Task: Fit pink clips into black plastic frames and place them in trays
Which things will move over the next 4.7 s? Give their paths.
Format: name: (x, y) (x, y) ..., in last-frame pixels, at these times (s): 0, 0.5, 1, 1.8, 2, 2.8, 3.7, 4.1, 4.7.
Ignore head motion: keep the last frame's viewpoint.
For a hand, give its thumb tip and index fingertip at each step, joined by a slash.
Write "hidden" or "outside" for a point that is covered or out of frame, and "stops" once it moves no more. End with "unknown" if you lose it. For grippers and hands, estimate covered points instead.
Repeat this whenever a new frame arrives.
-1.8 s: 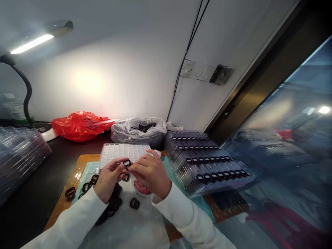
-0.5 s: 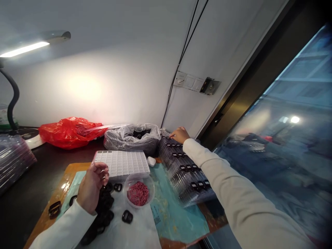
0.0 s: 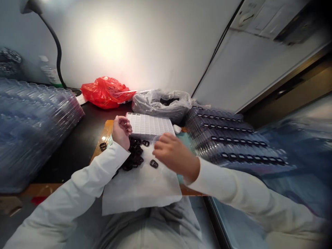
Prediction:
black plastic frame: (154, 164) (148, 143) (143, 123) (130, 112) (133, 114) (142, 123) (150, 130) stops
left hand: (118, 114)/(125, 121) (122, 116)/(126, 121) (138, 117)/(144, 119) (128, 109)/(129, 105) (132, 114)/(129, 107) (138, 118)/(144, 116) (151, 129)/(149, 125) stops
right hand: (158, 150)/(161, 153) (151, 160)/(152, 163) (143, 126)/(146, 125) (138, 114)/(138, 112) (136, 113)/(138, 110) (147, 121)/(146, 121) (153, 126)/(151, 126) (154, 127)/(151, 126) (154, 129)/(150, 130)

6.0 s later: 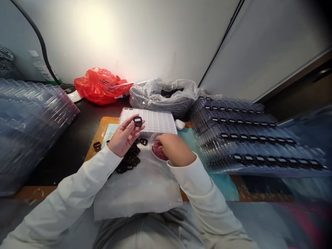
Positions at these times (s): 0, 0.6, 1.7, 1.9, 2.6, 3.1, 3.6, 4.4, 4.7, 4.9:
black plastic frame: (137, 122) (139, 123) (145, 130) (146, 130) (145, 130) (147, 132) (146, 131) (145, 132) (145, 131) (144, 129)
left hand: (135, 121)/(137, 114) (136, 123)/(138, 117) (142, 130)/(146, 123) (144, 130)/(147, 124) (143, 129)/(145, 123) (144, 130)/(146, 125) (143, 129)/(146, 125) stops
right hand: (162, 148)/(158, 147) (158, 140)/(157, 142) (150, 128)/(148, 128) (151, 129)/(149, 129) (158, 137)/(154, 137) (154, 133)/(148, 130) (158, 133)/(145, 128) (158, 134)/(147, 131) (158, 134)/(146, 130) (151, 135)/(148, 133)

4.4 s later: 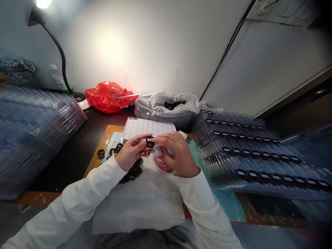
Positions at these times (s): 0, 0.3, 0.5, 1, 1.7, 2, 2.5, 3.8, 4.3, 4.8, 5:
black plastic frame: (150, 142) (150, 142) (149, 140) (183, 136) (220, 111) (218, 112) (217, 113) hidden hidden hidden hidden
black plastic frame: (147, 151) (147, 151) (147, 151) (147, 151) (147, 151) (147, 151) (147, 151) hidden (135, 130) (120, 125) (117, 122)
left hand: (147, 141)/(150, 135) (148, 140)/(151, 135) (147, 140)/(149, 134) (146, 138)/(149, 132) (131, 127)/(139, 132) (129, 126)/(136, 133) (126, 124)/(131, 130) (114, 125)/(120, 130) (134, 125)/(138, 130) (115, 120)/(121, 119) (112, 120)/(117, 117)
right hand: (162, 145)/(152, 142) (162, 145)/(151, 140) (156, 146)/(153, 144) (189, 142)/(186, 143) (224, 112)/(222, 112) (220, 113)/(222, 110) (219, 112)/(220, 107) (141, 153)/(144, 156) (137, 131)/(138, 136) (137, 117)/(136, 116) (135, 119)/(135, 118)

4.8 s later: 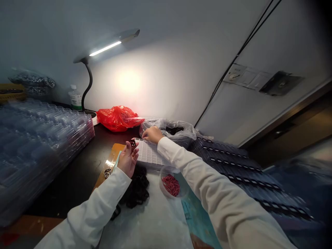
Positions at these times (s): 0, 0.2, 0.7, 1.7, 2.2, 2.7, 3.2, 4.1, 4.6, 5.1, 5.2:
black plastic frame: (133, 145) (130, 142) (136, 145) (156, 162) (156, 162) (157, 162) (153, 156) (152, 158) (156, 162) (159, 166) (159, 166)
left hand: (130, 141)/(134, 139) (126, 140)/(131, 138) (133, 141)/(136, 139) (158, 159)/(157, 159) (158, 160)/(158, 160) (157, 161)/(157, 159) (152, 152)/(153, 152) (152, 154)/(153, 153) (157, 160)/(158, 157) (161, 164)/(161, 160) (161, 164)/(161, 161)
right hand: (144, 138)/(143, 137) (141, 139)/(141, 138) (141, 135)/(142, 134) (160, 158)/(157, 159) (161, 159)/(158, 160) (161, 159)/(158, 160) (169, 164)/(160, 160) (170, 173)/(167, 175) (167, 164)/(164, 166) stops

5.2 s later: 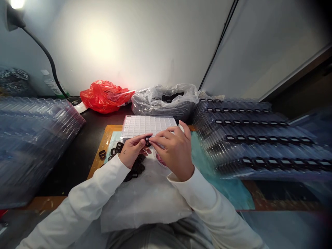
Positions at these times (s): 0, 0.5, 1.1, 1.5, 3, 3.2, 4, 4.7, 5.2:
black plastic frame: (148, 141) (146, 140) (143, 137) (228, 103) hidden hidden hidden hidden hidden
black plastic frame: hidden hidden hidden hidden hidden hidden (129, 130) (105, 123) (118, 122)
left hand: (146, 139)/(151, 135) (142, 136)/(149, 135) (140, 135)/(145, 132) (120, 125)/(137, 131) (92, 121)/(109, 130) (90, 120)/(109, 129) (122, 133)/(122, 119) (95, 118)/(106, 114) (110, 120)/(121, 116)
right hand: (152, 139)/(150, 141) (159, 137)/(149, 136) (146, 143)/(145, 143) (236, 101)/(229, 104) (189, 118)/(187, 117) (140, 161)/(139, 157) (126, 131)/(130, 130) (128, 116)/(129, 116) (125, 116)/(128, 111)

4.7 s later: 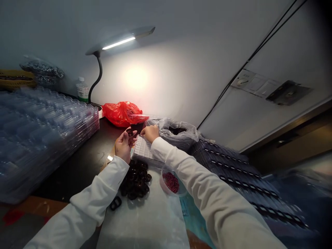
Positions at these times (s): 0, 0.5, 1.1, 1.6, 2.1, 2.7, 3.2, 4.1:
black plastic frame: (130, 137) (142, 139) (154, 149) (157, 154) (158, 154) (154, 151) (154, 152) (164, 164)
left hand: (127, 131)/(130, 129) (140, 137)/(144, 136) (151, 145)/(154, 146) (157, 150)/(158, 151) (157, 151)/(157, 150) (153, 146)/(155, 147) (155, 148)/(155, 148) (165, 162)/(165, 160)
right hand: (141, 135)/(140, 135) (139, 134)/(141, 131) (160, 147)/(158, 147) (161, 152)/(158, 151) (161, 154)/(157, 152) (173, 175)/(169, 177) (167, 176)/(164, 178) (169, 163)/(169, 163)

